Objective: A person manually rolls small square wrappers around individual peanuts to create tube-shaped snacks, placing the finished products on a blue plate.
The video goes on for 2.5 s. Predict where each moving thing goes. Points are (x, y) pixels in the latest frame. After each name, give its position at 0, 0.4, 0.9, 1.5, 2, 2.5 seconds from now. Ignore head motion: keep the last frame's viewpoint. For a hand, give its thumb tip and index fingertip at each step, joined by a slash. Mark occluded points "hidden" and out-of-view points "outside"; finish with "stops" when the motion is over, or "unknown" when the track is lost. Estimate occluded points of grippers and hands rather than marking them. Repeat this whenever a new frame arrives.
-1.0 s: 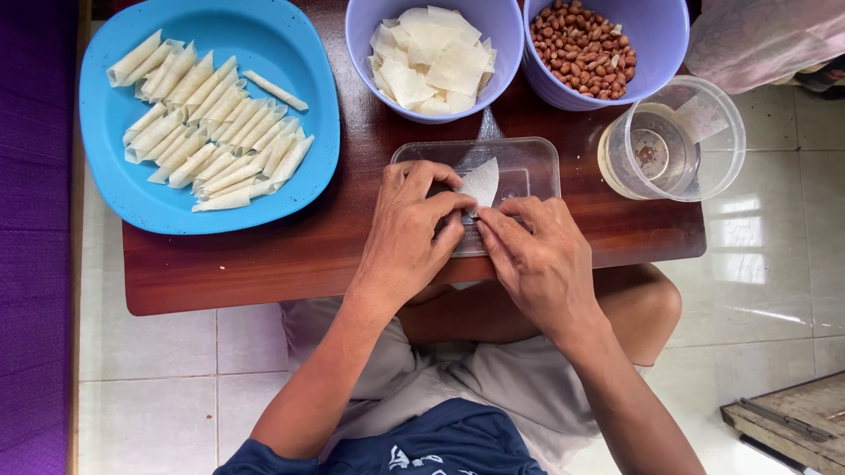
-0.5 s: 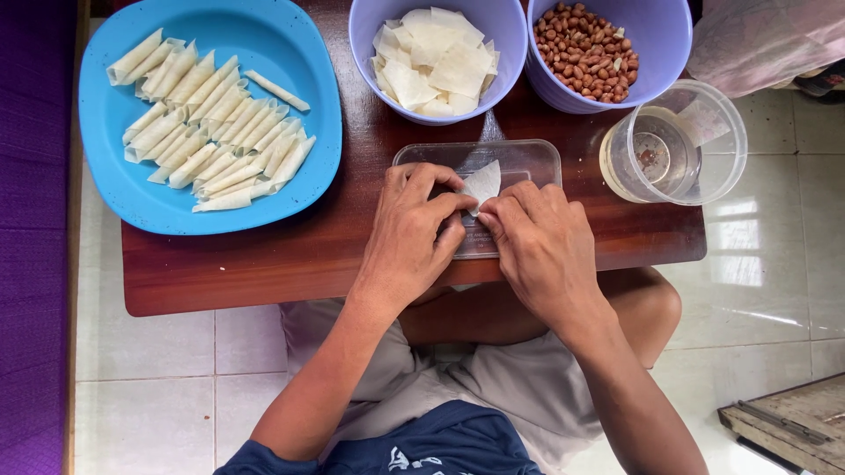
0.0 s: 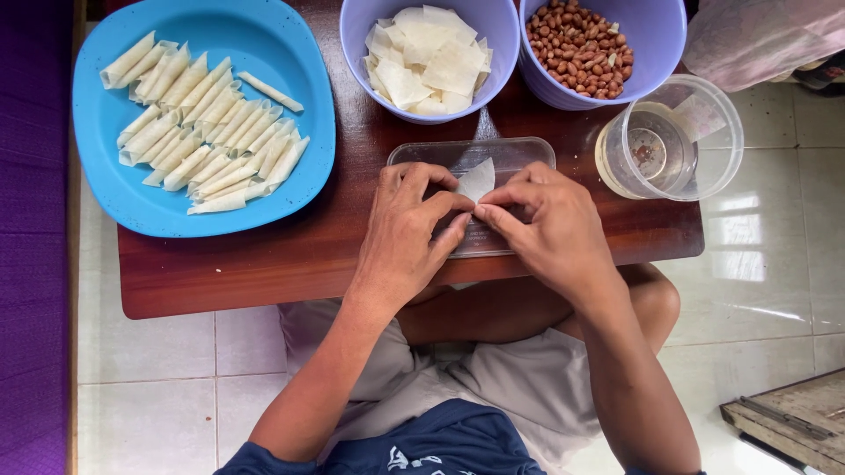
left hand: (464, 217)/(468, 212) (468, 212)/(467, 211) (469, 210)/(468, 210) (462, 204)/(466, 194) (465, 203)/(464, 201) (460, 198)/(462, 182)
right hand: (484, 213)/(486, 206) (484, 209)/(493, 202) (482, 213)/(479, 209) (482, 206)/(480, 197) (473, 203)/(479, 196) (479, 200)/(473, 185)

